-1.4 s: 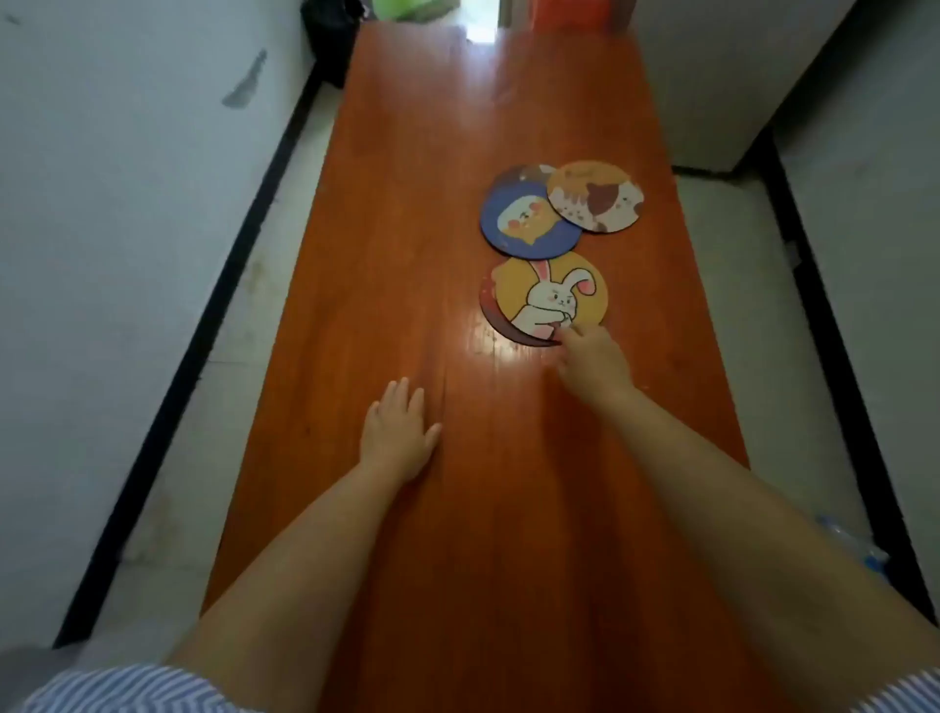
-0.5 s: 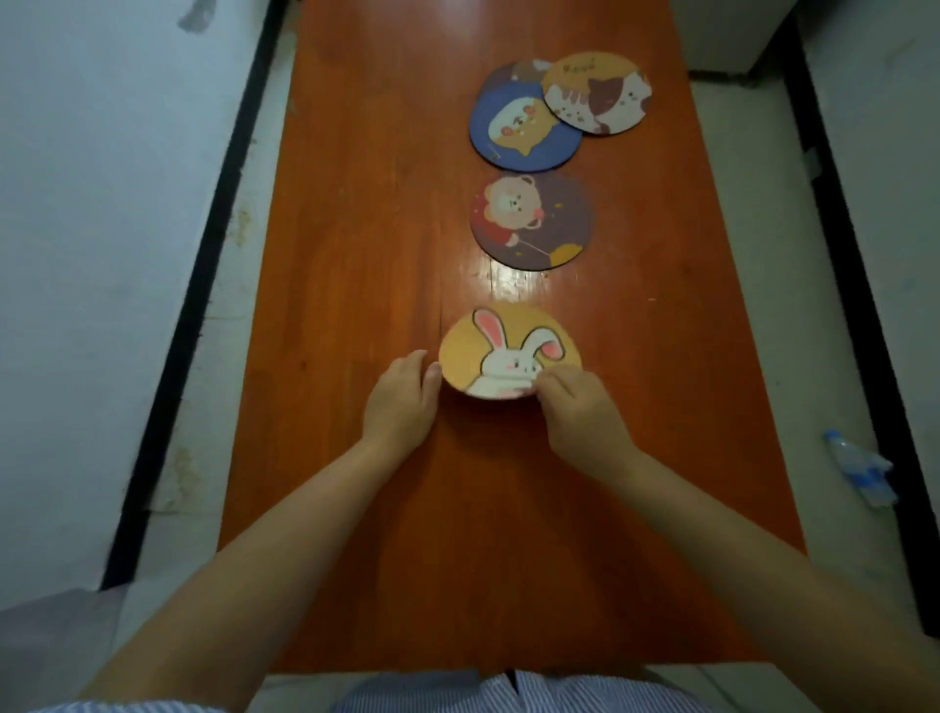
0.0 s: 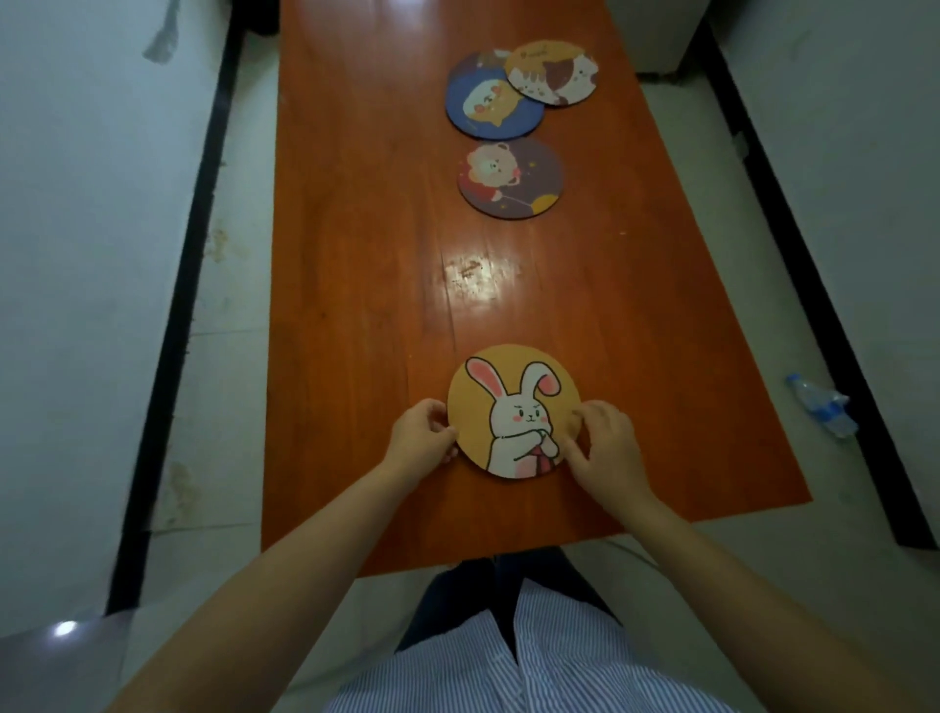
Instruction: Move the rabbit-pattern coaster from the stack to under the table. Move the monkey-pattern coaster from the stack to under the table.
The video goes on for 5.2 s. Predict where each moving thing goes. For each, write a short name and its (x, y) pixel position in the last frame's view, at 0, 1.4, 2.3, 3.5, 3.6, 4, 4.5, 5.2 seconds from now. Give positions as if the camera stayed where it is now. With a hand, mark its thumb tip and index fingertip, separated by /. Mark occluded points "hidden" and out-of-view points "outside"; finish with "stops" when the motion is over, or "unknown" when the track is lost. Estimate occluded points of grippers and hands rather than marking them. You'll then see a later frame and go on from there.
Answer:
yellow rabbit coaster: (514, 412) (519, 425) (541, 441) stops
purple coaster with pink monkey-like animal and balloon: (510, 176) (510, 176) (510, 176) (510, 176) (505, 160) (509, 148) (380, 223) (344, 241)
left hand: (453, 426)/(449, 412) (456, 434)/(450, 426) (153, 322)/(166, 311) (376, 187)/(403, 158) (374, 184)/(406, 159) (373, 183)/(405, 162) (379, 186)/(396, 181) (364, 206)/(388, 206)
right hand: (564, 436)/(571, 411) (572, 401)/(584, 401) (320, 349)/(346, 318) (476, 209)/(483, 213) (470, 205)/(492, 204) (485, 185)/(496, 189) (355, 294)/(366, 278) (377, 288)/(371, 304)

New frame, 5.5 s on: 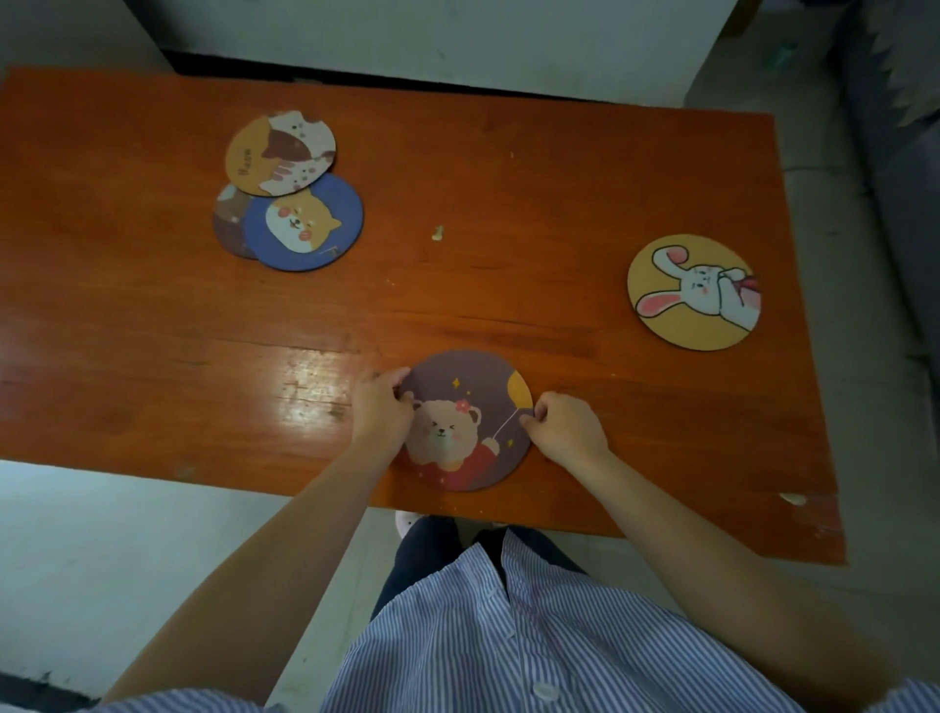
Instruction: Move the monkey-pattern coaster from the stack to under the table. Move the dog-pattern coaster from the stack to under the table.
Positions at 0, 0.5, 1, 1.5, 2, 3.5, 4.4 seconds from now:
blue dog coaster: (303, 221) (303, 221) (303, 221) (303, 221) (299, 222) (179, 375) (134, 384)
left hand: (401, 389)/(401, 363) (401, 393)/(395, 369) (349, 403)/(349, 393) (138, 377)/(145, 364) (138, 352)/(114, 312) (127, 370)/(96, 369) (79, 374)/(68, 371)
right hand: (520, 410)/(537, 423) (516, 416)/(534, 424) (494, 374)/(514, 392) (303, 307)/(317, 305) (302, 249)/(347, 246) (258, 357)/(240, 368) (200, 367)/(220, 362)

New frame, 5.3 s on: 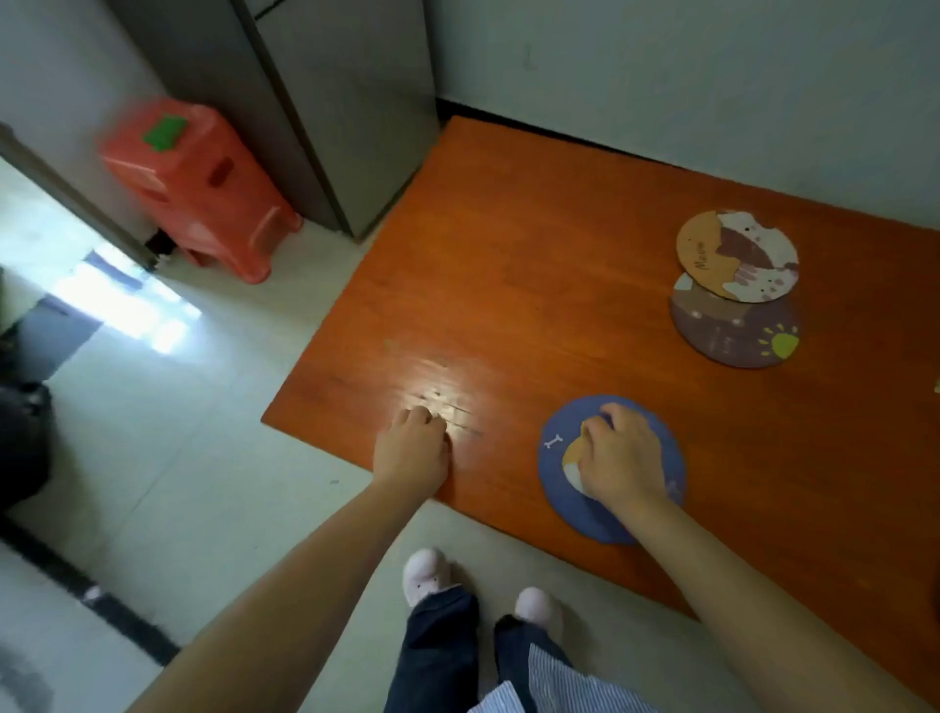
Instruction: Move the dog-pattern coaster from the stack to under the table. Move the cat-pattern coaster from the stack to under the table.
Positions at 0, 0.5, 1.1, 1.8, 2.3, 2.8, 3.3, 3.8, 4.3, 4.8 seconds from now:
orange Meow cat coaster: (737, 256) (737, 256) (737, 256) (737, 256) (737, 256) (738, 255) (622, 226) (487, 264) (456, 270) (470, 264)
left hand: (442, 432)/(438, 426) (211, 365)/(219, 355) (237, 192)/(252, 191) (466, 153)/(476, 159) (575, 201)/(603, 198) (573, 197)/(589, 203) (584, 181)/(592, 193) (520, 249)/(556, 256) (502, 245)/(511, 251) (501, 242)/(496, 225)
right hand: (592, 440)/(593, 429) (365, 329)/(382, 315) (397, 238)/(423, 232) (491, 228)/(504, 241) (611, 241)/(638, 255) (685, 245)/(687, 259) (581, 253)/(582, 251) (464, 300)/(463, 305) (434, 298)/(436, 326) (470, 316)/(476, 325)

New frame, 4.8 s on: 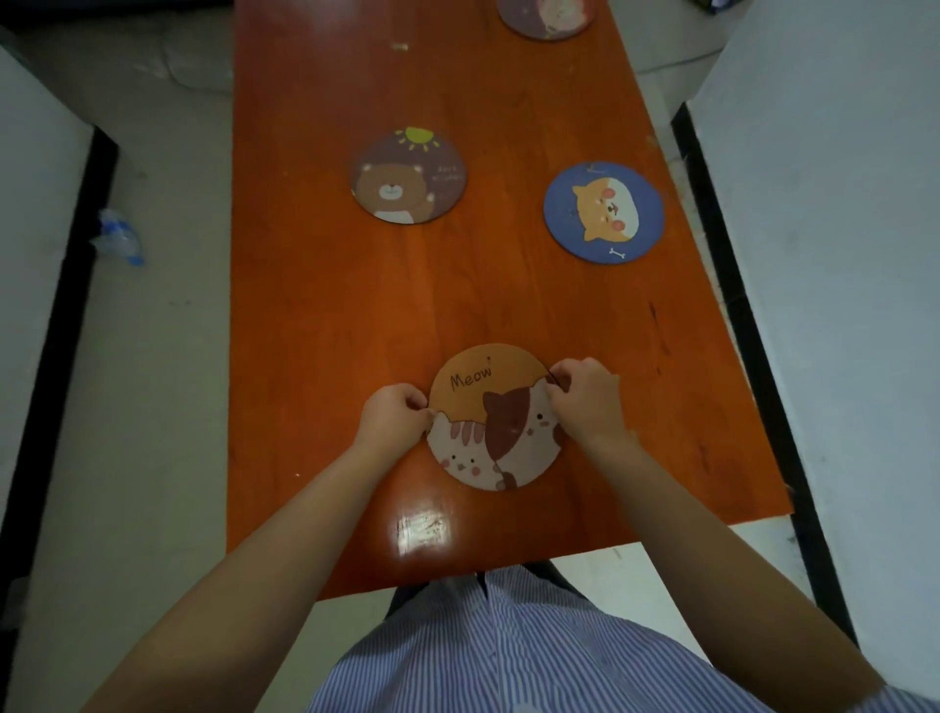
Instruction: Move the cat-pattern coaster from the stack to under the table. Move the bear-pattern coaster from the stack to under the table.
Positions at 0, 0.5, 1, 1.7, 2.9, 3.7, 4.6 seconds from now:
brown bear coaster with sun: (408, 175) (408, 175) (408, 175) (408, 175) (390, 160) (311, 112) (298, 112)
left hand: (429, 411)/(427, 417) (430, 417)/(426, 419) (427, 416)/(411, 420) (224, 355)/(240, 344) (319, 115)/(337, 125) (298, 107)/(277, 83) (295, 105)/(283, 110)
right hand: (557, 377)/(551, 375) (550, 377)/(550, 375) (548, 374)/(550, 362) (328, 329)/(350, 316) (413, 195)/(410, 198) (303, 174)/(297, 192) (290, 176)/(252, 163)

